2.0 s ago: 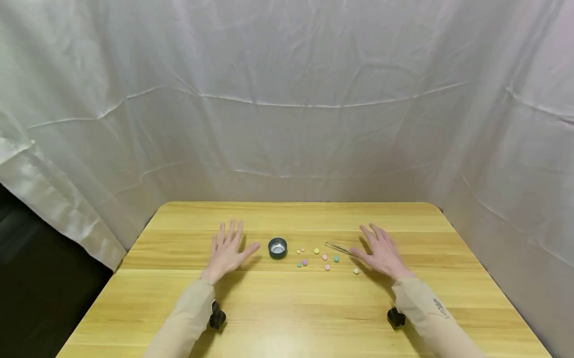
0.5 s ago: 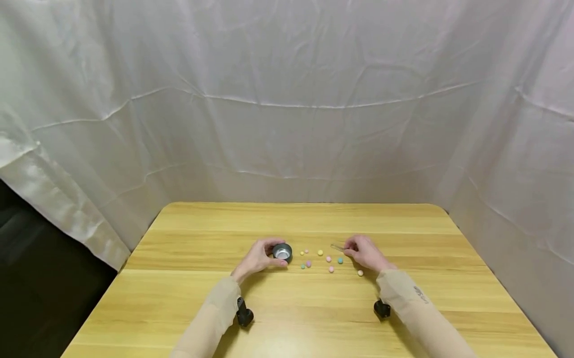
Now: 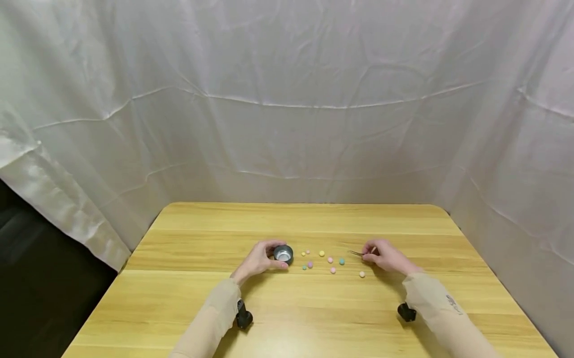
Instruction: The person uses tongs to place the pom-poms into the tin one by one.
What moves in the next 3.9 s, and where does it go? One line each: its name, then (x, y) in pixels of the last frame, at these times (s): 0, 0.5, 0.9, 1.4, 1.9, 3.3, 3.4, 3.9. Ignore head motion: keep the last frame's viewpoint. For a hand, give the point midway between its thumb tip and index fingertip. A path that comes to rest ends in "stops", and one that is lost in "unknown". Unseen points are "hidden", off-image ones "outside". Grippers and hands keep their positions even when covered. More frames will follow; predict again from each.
small metal tongs: (361, 255) (375, 266) (374, 268) (374, 269) (372, 268) (356, 253) (353, 252) (342, 247)
whitish pom-pom: (362, 273) (362, 273) (362, 273) (362, 273) (361, 274) (342, 256) (340, 254) (329, 249)
right hand: (364, 257) (377, 269) (378, 269) (377, 271) (376, 269) (357, 253) (356, 252) (345, 247)

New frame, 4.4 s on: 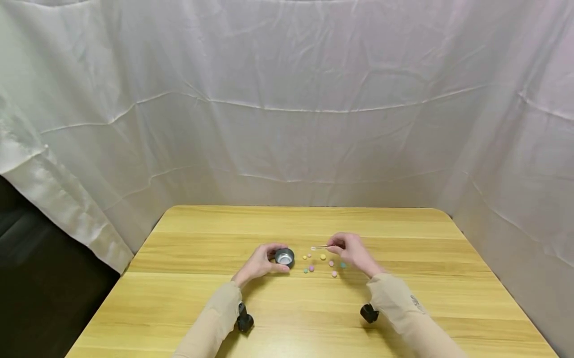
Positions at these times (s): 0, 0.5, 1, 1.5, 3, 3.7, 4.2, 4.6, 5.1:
small metal tongs: (326, 248) (310, 246) (304, 247) (301, 248) (339, 248) (358, 259) stops
whitish pom-pom: (313, 249) (299, 248) (291, 249) (288, 251) hidden hidden hidden hidden hidden
right hand: (330, 248) (314, 247) (307, 249) (305, 249) (342, 250) (360, 260) (359, 263) stops

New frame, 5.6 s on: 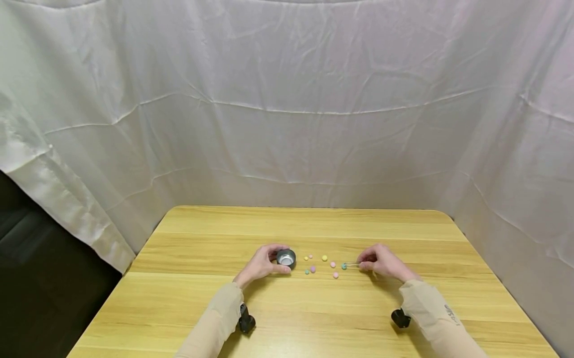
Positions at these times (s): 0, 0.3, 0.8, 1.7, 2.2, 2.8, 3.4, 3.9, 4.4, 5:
small metal tongs: (357, 264) (357, 263) (355, 262) (344, 255) (332, 254) (316, 254) (306, 253) (304, 253) (302, 254) (322, 256)
large teal pom-pom: (344, 266) (344, 266) (341, 264) (330, 255) (318, 253) (305, 254) (294, 253) (291, 253) (286, 261) (286, 262)
right hand: (359, 265) (359, 264) (358, 262) (348, 256) (335, 255) (319, 255) (310, 254) (306, 255) (305, 255) (326, 259)

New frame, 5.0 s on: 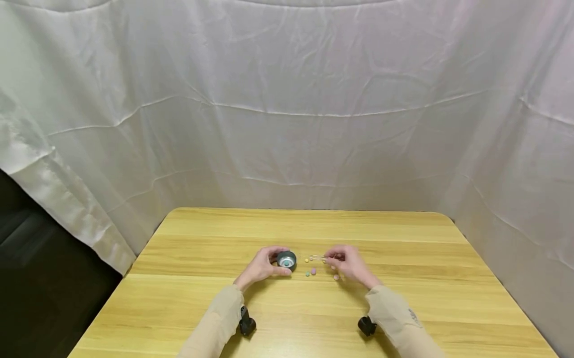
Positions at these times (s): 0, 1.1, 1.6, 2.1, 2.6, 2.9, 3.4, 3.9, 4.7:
small metal tongs: (323, 258) (350, 272) (351, 277) (351, 278) (350, 276) (347, 273) (340, 266) (331, 261) (321, 257)
pink pom-pom: (336, 277) (336, 277) (336, 277) (337, 282) (336, 280) (333, 277) (326, 268) (319, 262) (308, 257)
right hand: (326, 260) (353, 273) (354, 278) (354, 279) (353, 277) (350, 274) (344, 267) (335, 264) (325, 260)

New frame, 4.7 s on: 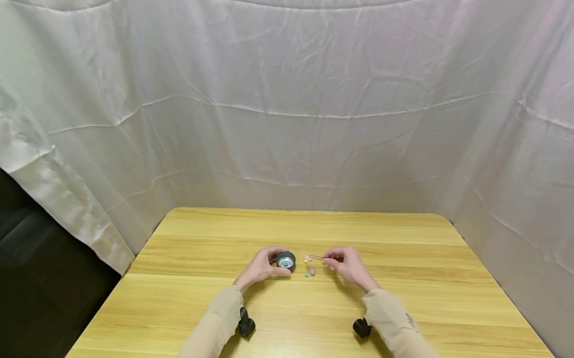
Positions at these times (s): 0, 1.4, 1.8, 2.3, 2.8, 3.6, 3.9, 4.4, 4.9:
small metal tongs: (320, 258) (304, 258) (305, 256) (329, 256) (347, 264) stops
pink pom-pom: (308, 258) (292, 257) (288, 263) stops
right hand: (324, 261) (308, 259) (309, 258) (332, 258) (350, 267) stops

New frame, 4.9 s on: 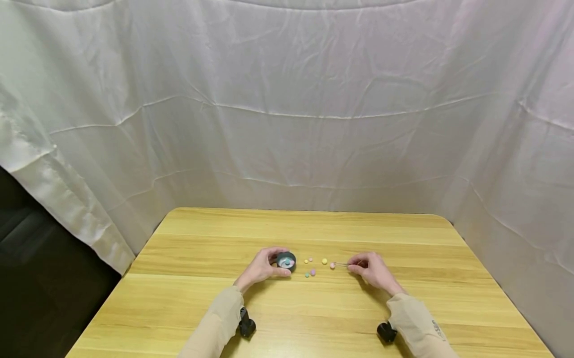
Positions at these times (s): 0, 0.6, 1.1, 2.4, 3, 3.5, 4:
small metal tongs: (345, 265) (343, 263) (336, 262) (312, 260) (305, 260) (303, 260) (318, 260)
pink pom-pom: (332, 266) (329, 263) (322, 261) (299, 261) (291, 261) (289, 262) (288, 264)
right hand: (349, 267) (347, 265) (340, 264) (316, 262) (307, 261) (305, 261) (320, 263)

